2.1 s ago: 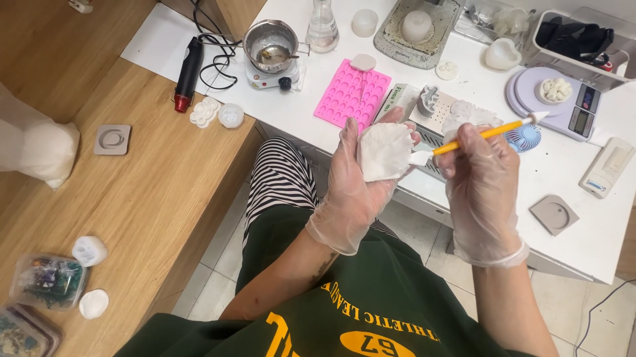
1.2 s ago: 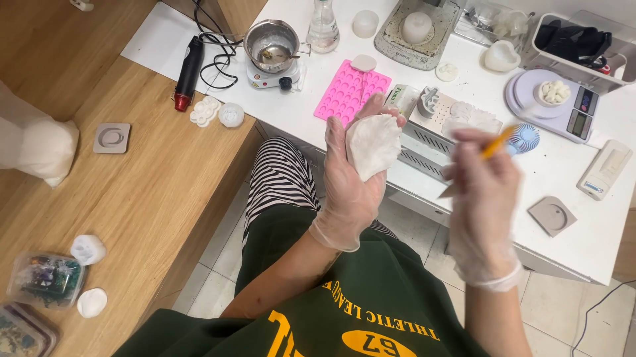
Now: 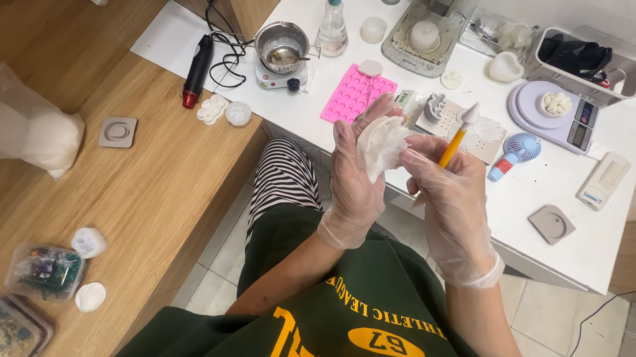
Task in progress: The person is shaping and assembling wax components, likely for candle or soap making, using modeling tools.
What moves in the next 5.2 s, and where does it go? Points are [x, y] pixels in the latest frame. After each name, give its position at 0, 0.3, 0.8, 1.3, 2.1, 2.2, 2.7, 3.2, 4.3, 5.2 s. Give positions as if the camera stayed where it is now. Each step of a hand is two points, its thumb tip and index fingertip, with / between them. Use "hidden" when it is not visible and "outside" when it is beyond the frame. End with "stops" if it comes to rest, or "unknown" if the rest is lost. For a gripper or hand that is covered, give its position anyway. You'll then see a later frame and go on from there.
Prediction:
yellow modeling tool with white tips: [448, 154] [445, 148] [452, 150] [443, 151] [451, 139] [453, 138] [535, 133] [523, 144] [467, 154] [458, 152]
white silicone petal mold: [380, 147] [377, 145] [377, 143] [377, 143] [405, 166] [405, 164] [389, 142] [388, 143] [398, 151] [397, 154]
thin translucent wax petal: [385, 144] [383, 142] [385, 140] [381, 140] [407, 162] [407, 160] [391, 139] [391, 140] [401, 148] [400, 151]
left hand: [335, 123]/[385, 98] [330, 121]/[382, 96] [331, 117]/[379, 95] [332, 116]/[381, 96] [380, 122]/[421, 121] [379, 122]/[421, 121] [357, 108]/[405, 97] [352, 106]/[404, 95] [366, 111]/[417, 112] [369, 117]/[418, 118]
right hand: [406, 155]/[405, 145] [402, 151]/[403, 148] [408, 151]/[409, 148] [402, 151]/[407, 134] [429, 164]/[415, 142] [430, 161]/[418, 140] [587, 111]/[513, 141] [531, 128]/[489, 147] [467, 140]/[439, 153] [453, 139]/[431, 156]

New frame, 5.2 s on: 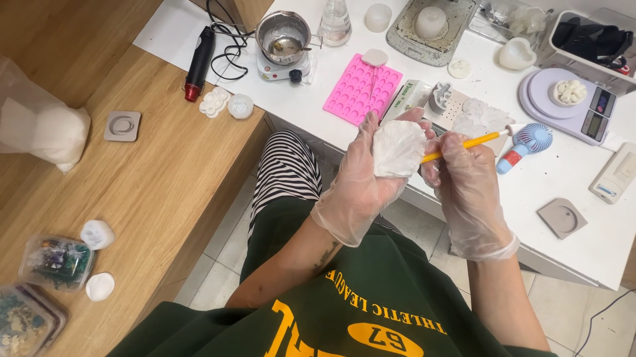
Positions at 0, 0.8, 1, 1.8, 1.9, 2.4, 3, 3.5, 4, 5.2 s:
yellow modeling tool with white tips: [460, 147] [445, 223] [418, 231] [406, 230] [404, 231] [407, 227] [433, 149] [295, 34] [279, 24] [321, 20]
white silicone petal mold: [399, 149] [370, 134] [363, 133] [361, 133] [361, 132] [359, 131] [327, 109] hidden hidden [252, 8]
thin translucent wax petal: [401, 146] [372, 131] [364, 130] [362, 130] [362, 129] [361, 127] [328, 106] hidden hidden [291, 20]
left hand: [370, 111]/[420, 111] [328, 113]/[371, 92] [318, 111]/[361, 87] [313, 109]/[359, 85] [313, 108]/[358, 84] [312, 109]/[359, 83] [287, 86]/[324, 67] outside outside [254, 11]/outside
right hand: [455, 134]/[432, 151] [409, 191]/[413, 188] [382, 199]/[390, 197] [371, 195]/[379, 195] [368, 192]/[377, 193] [370, 189]/[380, 190] [420, 117]/[407, 108] [298, 20]/[282, 23] [278, 4]/[267, 9] [301, 6]/[294, 6]

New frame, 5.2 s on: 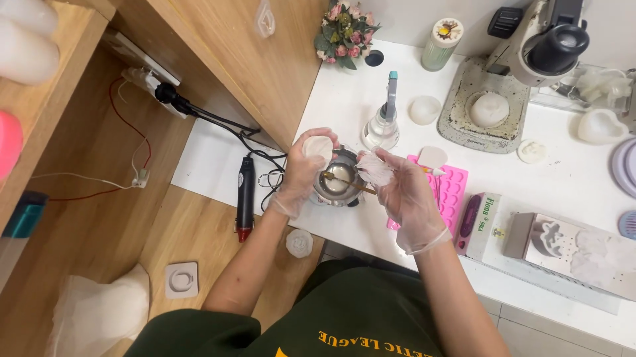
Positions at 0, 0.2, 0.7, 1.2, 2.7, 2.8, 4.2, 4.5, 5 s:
yellow modeling tool with white tips: [415, 168] [422, 171] [440, 182] [485, 191] outside outside [612, 233] outside outside
white silicone petal mold: [318, 149] [320, 155] [339, 164] [362, 169] [443, 226] stops
thin translucent wax petal: [376, 170] [381, 174] [394, 179] [454, 191] [606, 235] [588, 233] [554, 244] [568, 240] outside
left hand: [325, 158]/[330, 134] [326, 158]/[335, 149] [355, 161]/[344, 154] [362, 149]/[371, 155] [591, 211]/[580, 214] [570, 208]/[562, 213] [388, 178]/[384, 176] [362, 179]/[361, 175] [626, 225]/[614, 231]
right hand: [388, 156]/[375, 150] [394, 159]/[381, 152] [410, 164]/[397, 157] [496, 175]/[463, 169] outside/[610, 192] [620, 241]/[591, 195] [562, 233]/[546, 209] [592, 221]/[564, 207] outside

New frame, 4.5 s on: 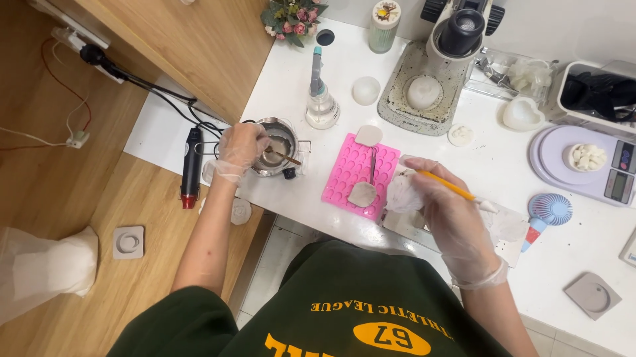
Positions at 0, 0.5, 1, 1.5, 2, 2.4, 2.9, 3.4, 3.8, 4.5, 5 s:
yellow modeling tool with white tips: [444, 184] [577, 237] [617, 317] [560, 295] [551, 288] [545, 288] [553, 280] [568, 266] [568, 249] stops
thin translucent wax petal: [403, 193] [506, 207] [559, 268] [524, 250] [522, 252] [531, 247] hidden hidden hidden hidden hidden
left hand: [269, 142]/[269, 139] [468, 184]/[471, 192] [518, 209]/[510, 198] [483, 246]/[513, 228] [484, 258]/[514, 231] [485, 253]/[515, 228] [478, 228]/[500, 194] [452, 199]/[459, 167] [443, 199]/[452, 173] [368, 195]/[363, 173] [440, 219]/[446, 198]
right hand: [421, 175]/[405, 163] [568, 208]/[529, 194] [602, 285]/[584, 266] [554, 269]/[545, 250] [526, 266]/[551, 254] [530, 271]/[563, 260] [530, 260]/[550, 247] [552, 281]/[550, 289] [570, 236]/[575, 233] [441, 128]/[451, 106] [532, 196]/[538, 172]

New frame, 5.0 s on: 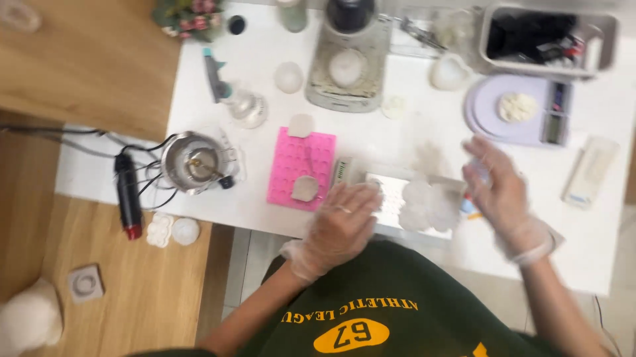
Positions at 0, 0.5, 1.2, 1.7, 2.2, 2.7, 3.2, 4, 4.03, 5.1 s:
bunch of white wax petals: [429, 206] [443, 202] [444, 204] [445, 196] [443, 195] [447, 193] [420, 190] [357, 165] [355, 163] [338, 167]
left hand: [370, 215]/[373, 193] [431, 225]/[443, 178] [422, 233]/[436, 186] [423, 223]/[431, 196] [423, 222]/[430, 198] [417, 201]/[437, 184] [423, 178]/[431, 160] [328, 172]/[332, 156] [329, 173]/[334, 159] [325, 175]/[330, 164]
right hand: [456, 173]/[461, 146] [454, 213]/[468, 185] [459, 214]/[473, 191] [456, 207]/[474, 186] [449, 207]/[467, 188] [448, 209]/[465, 189] [440, 193]/[445, 175] [373, 177]/[380, 173] [370, 174]/[377, 174] [332, 184]/[333, 182]

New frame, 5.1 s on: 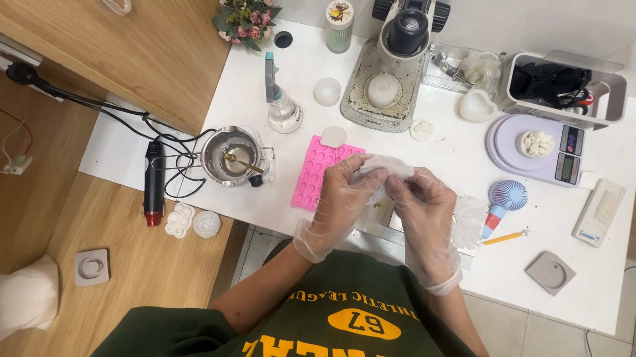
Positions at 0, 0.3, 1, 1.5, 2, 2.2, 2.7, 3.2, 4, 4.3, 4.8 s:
bunch of white wax petals: [386, 171] [386, 176] [380, 180] [409, 191] [457, 200] [452, 199] [452, 184] [448, 181] [331, 177] [289, 183] [230, 186]
left hand: [382, 173]/[385, 164] [388, 174]/[393, 162] [384, 175]/[390, 168] [414, 185]/[416, 180] [442, 190]/[446, 193] [442, 182]/[452, 189] [453, 193]/[456, 173] [439, 176]/[444, 166] [326, 181]/[328, 170] [286, 184]/[289, 175] [227, 186]/[232, 178]
right hand: [389, 180]/[389, 180] [393, 179]/[393, 177] [496, 194]/[500, 177] [488, 202]/[488, 200] [506, 217]/[506, 210] [497, 210]/[494, 204] [494, 201]/[501, 149] [456, 184]/[461, 168] [333, 181]/[338, 165] [291, 184]/[292, 172] [230, 189]/[233, 178]

